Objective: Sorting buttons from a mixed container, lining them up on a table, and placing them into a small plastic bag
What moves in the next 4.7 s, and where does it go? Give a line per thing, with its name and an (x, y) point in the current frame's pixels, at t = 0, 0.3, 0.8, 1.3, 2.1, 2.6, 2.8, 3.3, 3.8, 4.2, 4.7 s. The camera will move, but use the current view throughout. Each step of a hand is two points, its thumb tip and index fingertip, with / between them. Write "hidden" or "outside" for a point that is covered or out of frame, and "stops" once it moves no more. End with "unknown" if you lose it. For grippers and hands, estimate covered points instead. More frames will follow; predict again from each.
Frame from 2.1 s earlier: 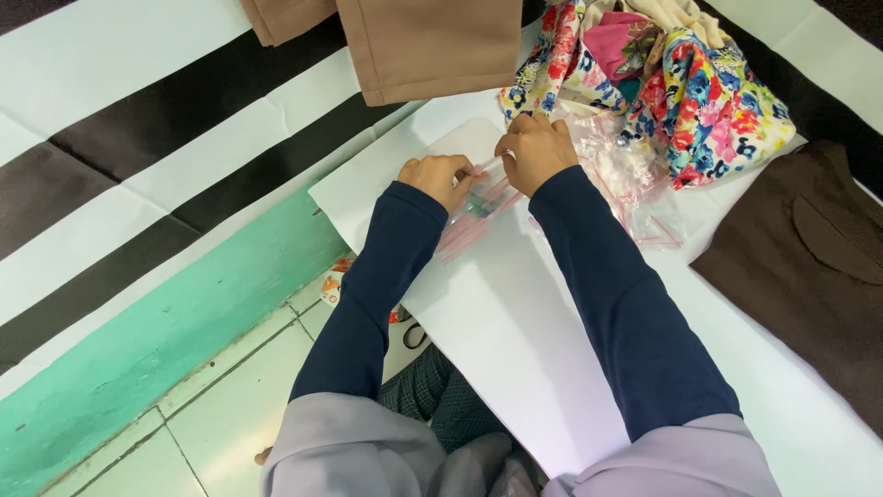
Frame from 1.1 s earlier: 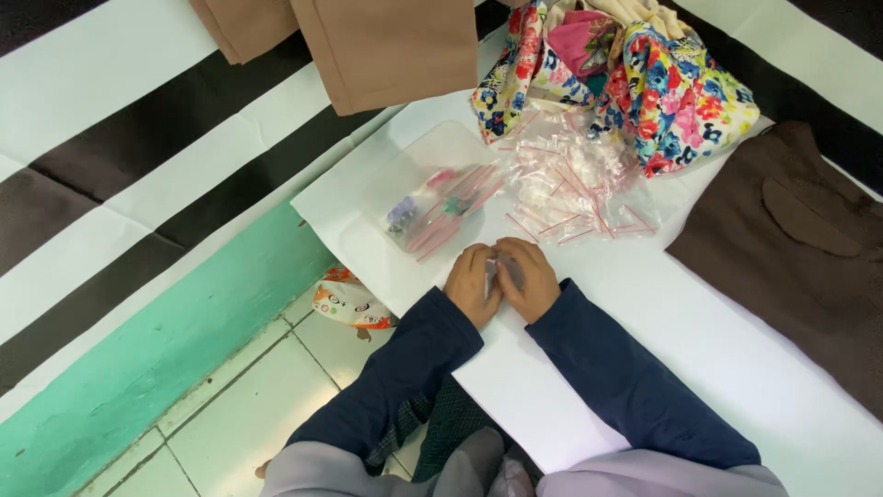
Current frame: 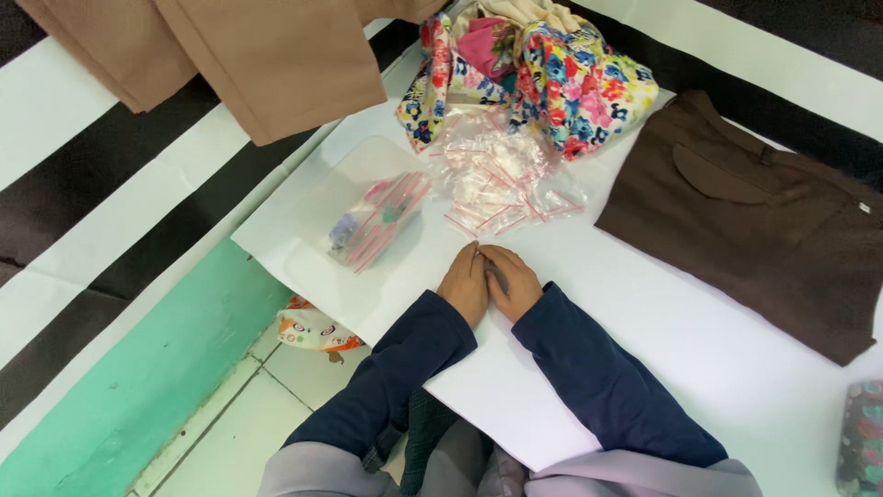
left hand: (482, 271)/(481, 254) (551, 287)/(554, 269) (683, 369)/(694, 346) (855, 474)/outside (881, 450)/outside outside outside outside outside outside outside
right hand: (489, 271)/(481, 249) (565, 291)/(560, 266) (708, 372)/(717, 346) (874, 475)/outside outside outside outside outside outside outside outside

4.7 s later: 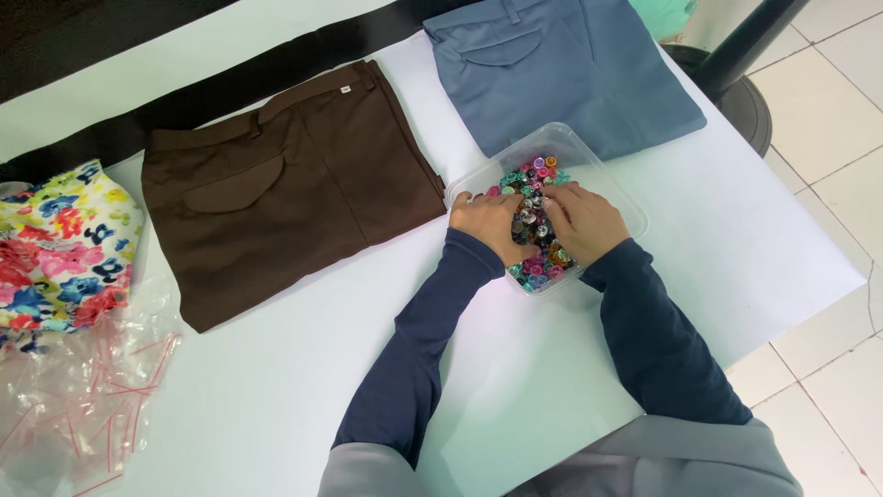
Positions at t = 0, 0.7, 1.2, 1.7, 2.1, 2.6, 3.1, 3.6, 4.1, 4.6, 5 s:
dark round button: hidden hidden hidden hidden (532, 209) (520, 186) (428, 287) (408, 279) (380, 293) stops
left hand: (534, 248)/(520, 201) (516, 203)/(522, 173) (524, 220)/(525, 212) (524, 225)/(522, 214) (531, 214)/(528, 205) (521, 196)/(513, 180) (425, 298)/(419, 284) (401, 290)/(397, 276) (379, 305)/(370, 295) stops
right hand: (543, 197)/(542, 192) (550, 210)/(537, 184) (541, 225)/(536, 204) (545, 223)/(546, 213) (539, 217)/(539, 207) (539, 200)/(536, 188) (442, 324)/(425, 327) (414, 298)/(407, 285) (393, 304)/(376, 297) stops

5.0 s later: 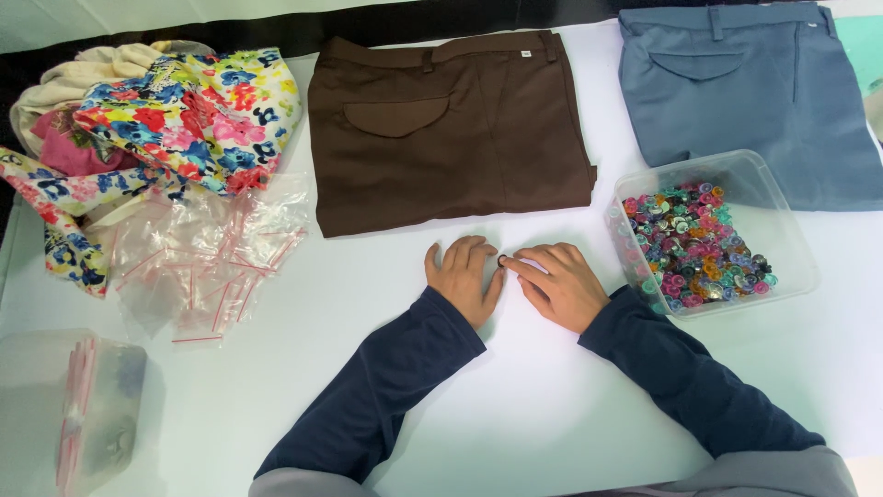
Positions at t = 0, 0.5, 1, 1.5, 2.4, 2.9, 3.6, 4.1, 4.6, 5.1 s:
left hand: (501, 271)/(494, 254) (498, 269)/(493, 253) (499, 268)/(494, 257) (498, 267)/(497, 253) (502, 267)/(492, 254) (597, 266)/(605, 247) (647, 217)/(647, 211) (652, 213)/(653, 206) (671, 233)/(666, 222) (670, 212)/(668, 209)
right hand: (520, 278)/(506, 263) (522, 277)/(501, 260) (521, 277)/(504, 262) (521, 277)/(506, 259) (520, 276)/(509, 254) (642, 249)/(647, 236) (679, 229)/(678, 198) (696, 211)/(693, 209) (700, 210)/(702, 184) (704, 204)/(694, 201)

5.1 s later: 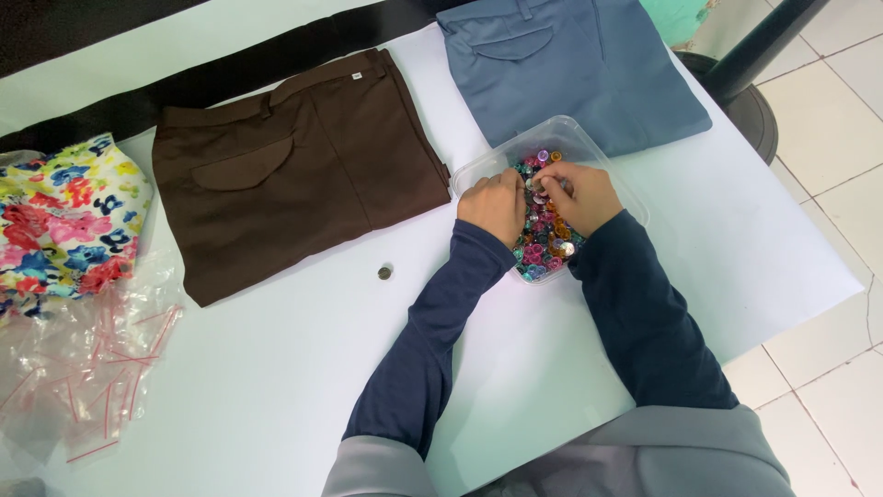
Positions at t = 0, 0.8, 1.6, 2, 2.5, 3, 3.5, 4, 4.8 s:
dark round button: hidden (531, 176) (368, 291) (363, 273) (366, 269) stops
left hand: (518, 193)/(515, 191) (529, 193)/(529, 176) (370, 300)/(365, 291) (361, 285)/(359, 269) (366, 281)/(361, 265) (365, 283)/(360, 268) (359, 289)/(344, 261) (464, 277)/(461, 254) (511, 204)/(511, 195)
right hand: (543, 178)/(535, 177) (536, 175)/(535, 165) (404, 316)/(395, 301) (379, 284)/(373, 262) (382, 274)/(377, 260) (382, 276)/(375, 257) (394, 278)/(383, 253) (488, 227)/(491, 216) (530, 209)/(528, 188)

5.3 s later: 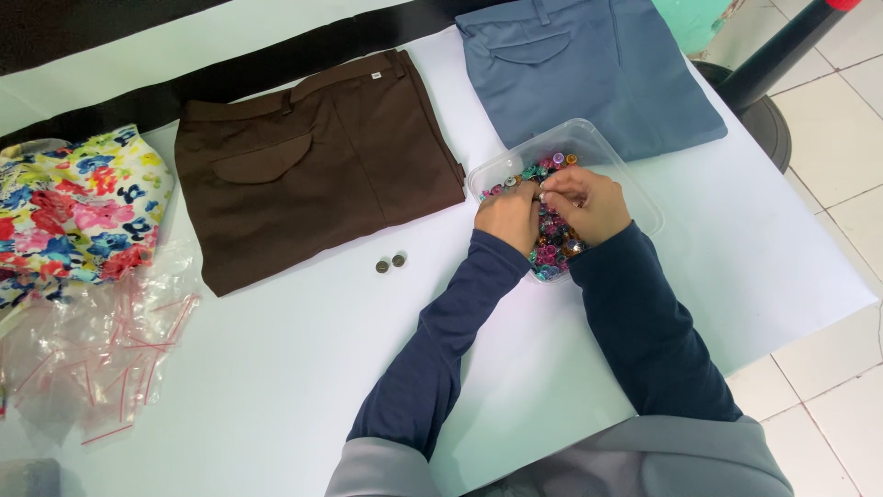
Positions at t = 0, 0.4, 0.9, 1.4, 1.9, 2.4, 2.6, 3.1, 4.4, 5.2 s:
dark round button: (542, 196) (550, 195) (538, 195) (548, 180) (467, 245) (375, 284) (365, 273) stops
left hand: (534, 207)/(534, 194) (537, 198)/(534, 186) (541, 207)/(538, 186) (543, 194)/(550, 177) (464, 254)/(465, 240) (375, 290)/(375, 283) (361, 281)/(361, 271) (362, 282)/(360, 263) (361, 285)/(347, 263) (540, 224)/(531, 195)
right hand: (545, 196)/(544, 185) (558, 195)/(543, 175) (556, 198)/(544, 171) (548, 192)/(556, 152) (470, 263)/(467, 245) (416, 306)/(404, 282) (403, 288)/(392, 262) (383, 275)/(381, 259) (392, 275)/(389, 244) (567, 186)/(550, 166)

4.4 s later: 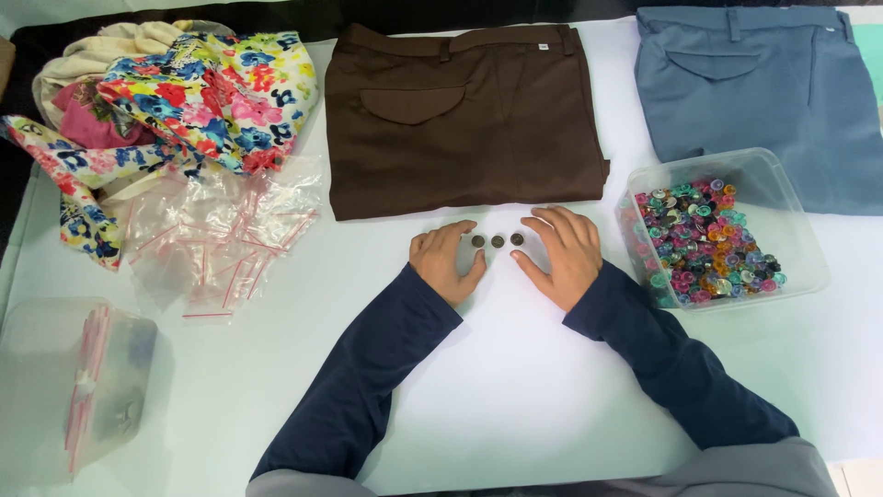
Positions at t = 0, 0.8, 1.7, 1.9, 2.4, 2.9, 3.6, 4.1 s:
dark round button: hidden hidden hidden (694, 215) (693, 217) (671, 226) (445, 248) (455, 239)
left hand: (478, 253)/(472, 227) (680, 247)/(682, 216) (671, 223)/(670, 217) (684, 224)/(680, 212) (691, 230)/(697, 207) (671, 239)/(670, 233) (446, 258)/(445, 241) (457, 247)/(456, 228)
right hand: (514, 252)/(523, 221) (728, 217)/(719, 191) (694, 235)/(688, 221) (713, 225)/(704, 211) (703, 217)/(705, 213) (698, 232)/(707, 214) (524, 270)/(526, 240) (512, 248)/(512, 231)

